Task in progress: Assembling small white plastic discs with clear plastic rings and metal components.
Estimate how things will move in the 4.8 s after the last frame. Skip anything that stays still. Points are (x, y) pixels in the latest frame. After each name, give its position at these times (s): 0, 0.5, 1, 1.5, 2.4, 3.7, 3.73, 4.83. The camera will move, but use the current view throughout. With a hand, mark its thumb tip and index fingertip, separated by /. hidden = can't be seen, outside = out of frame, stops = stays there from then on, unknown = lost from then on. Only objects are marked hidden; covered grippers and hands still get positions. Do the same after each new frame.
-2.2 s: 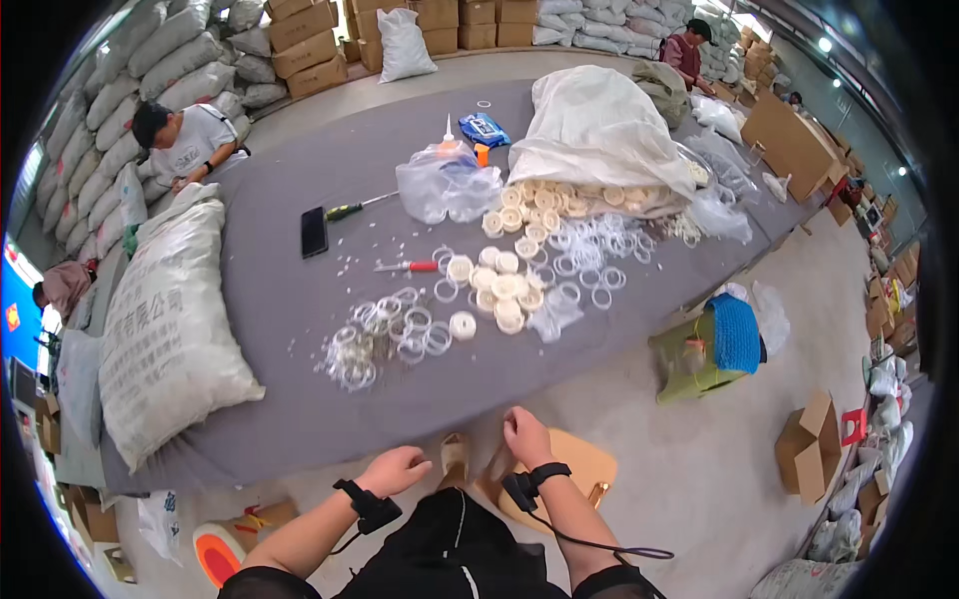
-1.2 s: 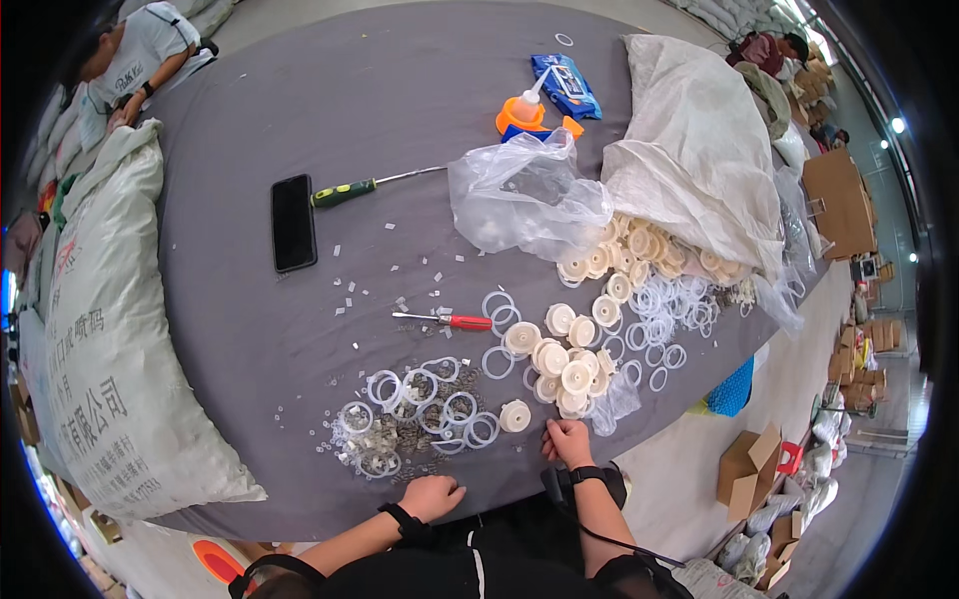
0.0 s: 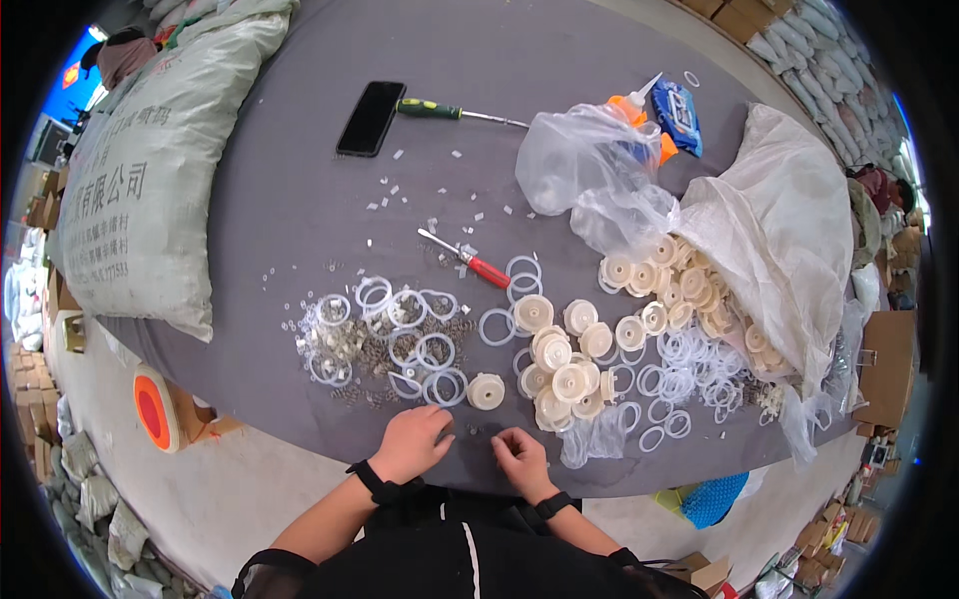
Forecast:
white plastic disc: (485, 391) (485, 391) (485, 391) (485, 391) (485, 391) (485, 391) (485, 391) (492, 459)
left hand: (453, 439)/(445, 430) (450, 442)/(445, 431) (337, 373)/(335, 364) (343, 359)/(339, 353) (485, 460)/(488, 454) (488, 417)/(500, 397) (487, 411)/(501, 391) (477, 473)/(480, 452)
right hand: (492, 441)/(494, 441) (487, 438)/(495, 424) (500, 429)/(502, 423) (494, 421)/(495, 418) (502, 446)/(495, 432) (517, 448)/(510, 438) (517, 448)/(510, 437) (492, 465)/(506, 443)

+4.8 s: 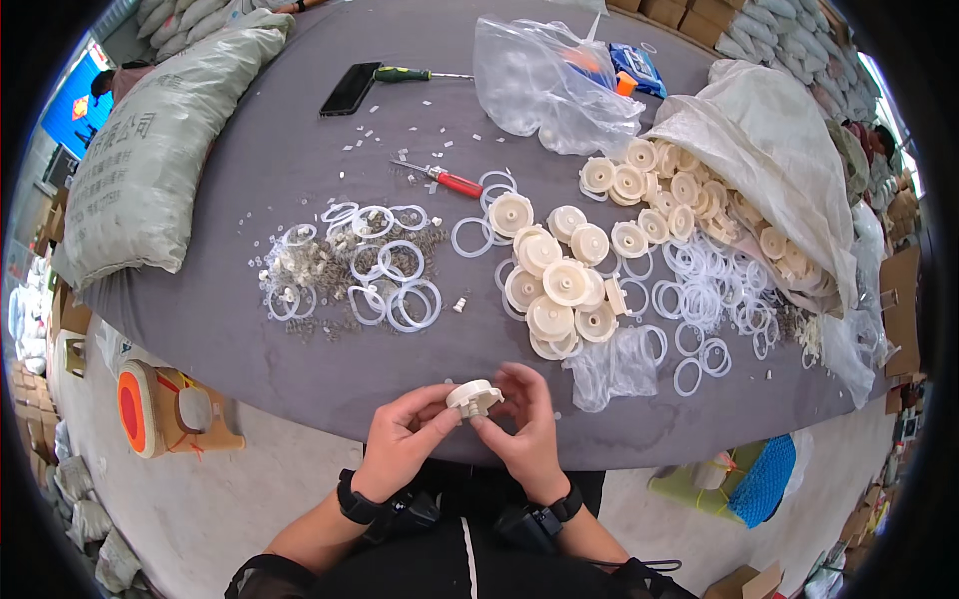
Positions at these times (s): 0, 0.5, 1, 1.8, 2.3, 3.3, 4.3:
white plastic disc: (474, 397) (480, 402) (516, 407) (470, 432) (451, 477) (461, 475) (440, 246)
left hand: (453, 414)/(458, 389) (409, 400)/(416, 384) (247, 278)/(248, 272) (348, 359)/(349, 351) (434, 452)/(444, 445) (452, 491)/(458, 458) (399, 382)/(402, 371)
right hand: (476, 411)/(493, 380) (479, 403)/(479, 388) (524, 409)/(514, 403) (471, 440)/(472, 419) (462, 471)/(458, 455) (476, 470)/(476, 457) (644, 322)/(650, 311)

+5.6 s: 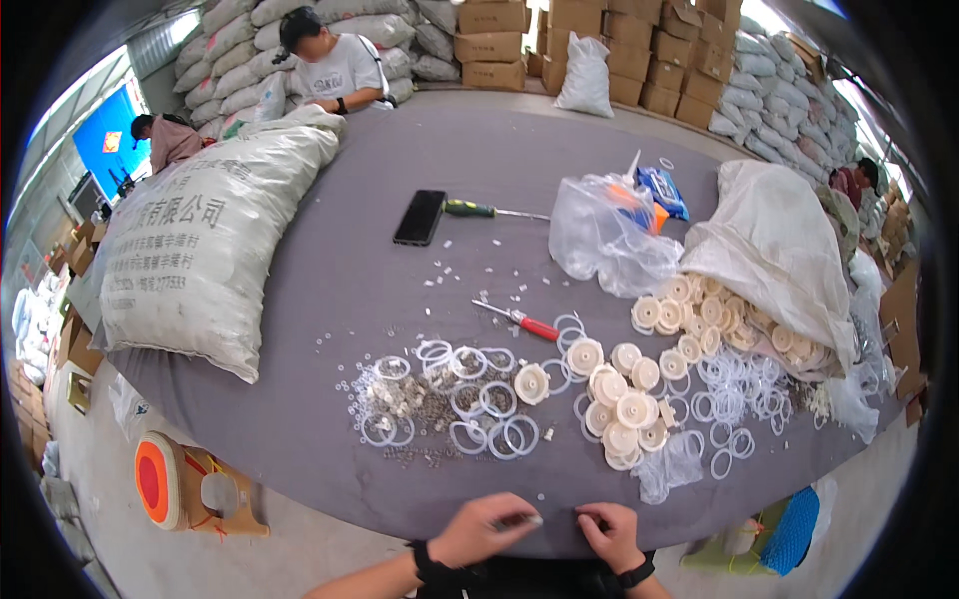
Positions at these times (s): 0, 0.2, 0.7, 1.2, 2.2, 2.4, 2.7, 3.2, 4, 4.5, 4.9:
left hand: (532, 525)/(534, 513) (562, 532)/(565, 522) (546, 525)/(533, 524) (535, 521)/(520, 524) (534, 521)/(520, 526) (535, 521)/(520, 526) (536, 519)/(520, 525) (538, 518)/(522, 524) (541, 516)/(521, 525) (537, 524)/(519, 534) (543, 506)/(530, 508)
right hand: (581, 520)/(581, 515) (565, 524)/(553, 515) (621, 521)/(617, 514) (631, 515)/(628, 513) (633, 510)/(630, 507) (634, 508)/(631, 504) (636, 498)/(633, 492) (634, 500)/(631, 493) (632, 500)/(634, 497) (632, 504)/(631, 498) (618, 499)/(613, 494)

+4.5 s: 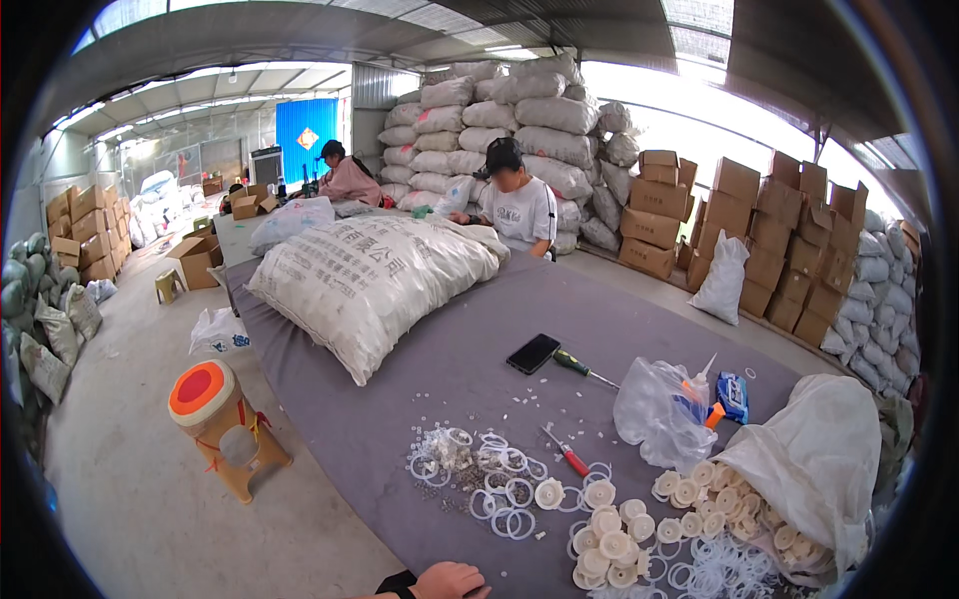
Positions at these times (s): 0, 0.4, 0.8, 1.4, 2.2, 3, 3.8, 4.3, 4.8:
white plastic disc: (667, 484) (667, 484) (667, 484) (616, 528) (530, 584) (539, 572) stops
left hand: (490, 590)/(472, 589) (506, 573)/(494, 570) (588, 502)/(594, 489) (657, 484)/(672, 472) (529, 587)/(530, 574) (425, 485)/(426, 480) (447, 509)/(447, 499) (451, 505)/(453, 495) (466, 500)/(463, 490)
right hand: outside outside/(565, 594) outside outside outside/(549, 595) outside outside outside/(568, 595) outside/(574, 594)

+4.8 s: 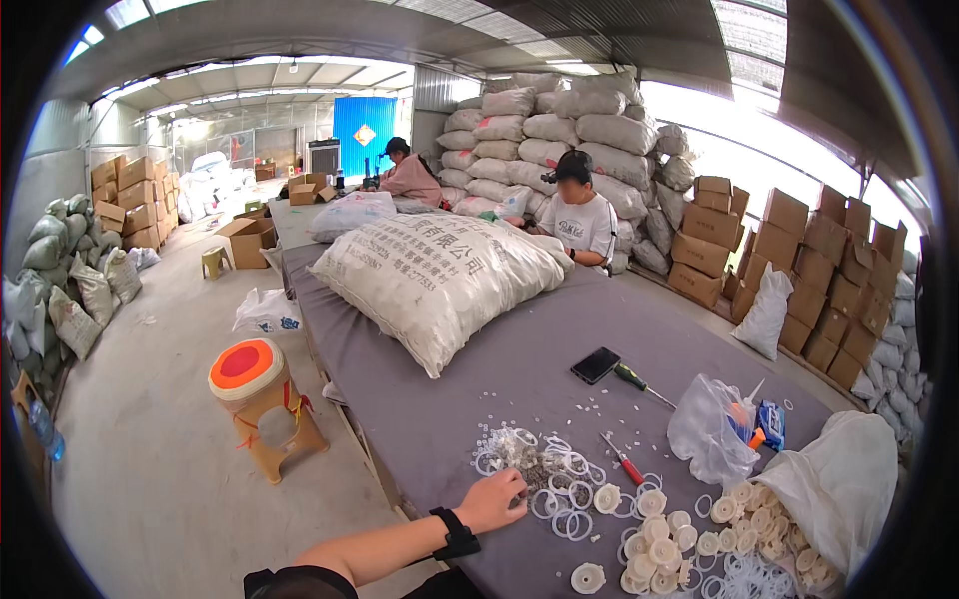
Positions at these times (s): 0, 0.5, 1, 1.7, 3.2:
left hand: (524, 503)/(523, 493) (537, 485)/(538, 483) outside/(572, 592) (559, 526)/(566, 517) outside
right hand: outside outside outside/(567, 593) outside outside

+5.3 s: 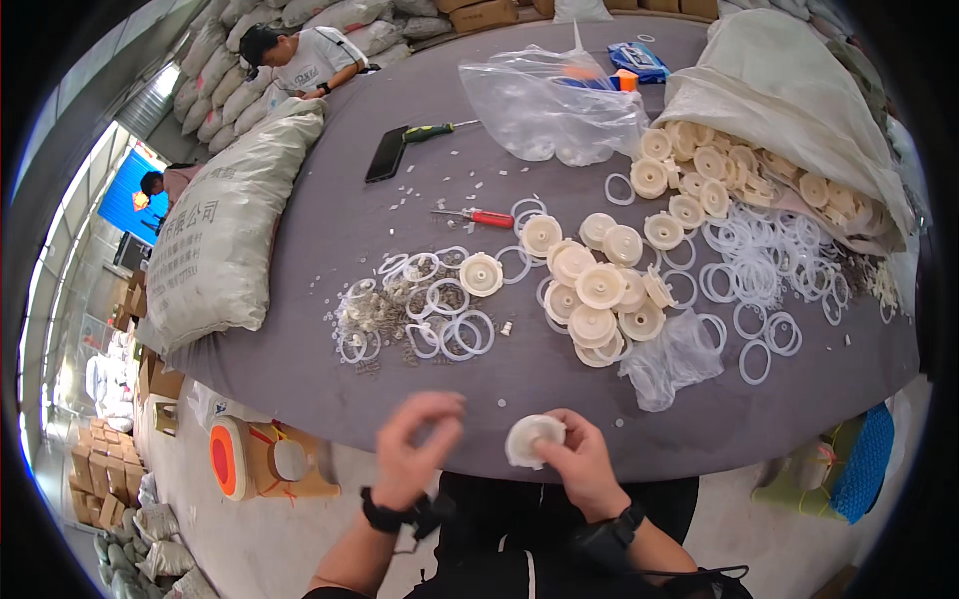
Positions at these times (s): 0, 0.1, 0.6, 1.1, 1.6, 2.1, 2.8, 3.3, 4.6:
white plastic disc: (533, 440) (566, 425) (586, 432) (581, 430) (544, 453) (526, 501) (530, 505) (521, 507) (524, 325)
left hand: (463, 433)/(461, 417) (367, 363)/(367, 356) (334, 335)/(333, 329) (337, 340)/(337, 337) (405, 378)/(402, 374) (504, 486)/(513, 477) (505, 507)/(520, 487) (504, 528)/(519, 485) (462, 368)/(461, 348)
right hand: (521, 454)/(524, 434) (566, 425)/(557, 412) (590, 432)/(576, 424) (585, 433)/(574, 415) (548, 459)/(553, 438) (541, 496)/(534, 482) (540, 501)/(535, 486) (539, 506)/(532, 493) (678, 406)/(679, 388)

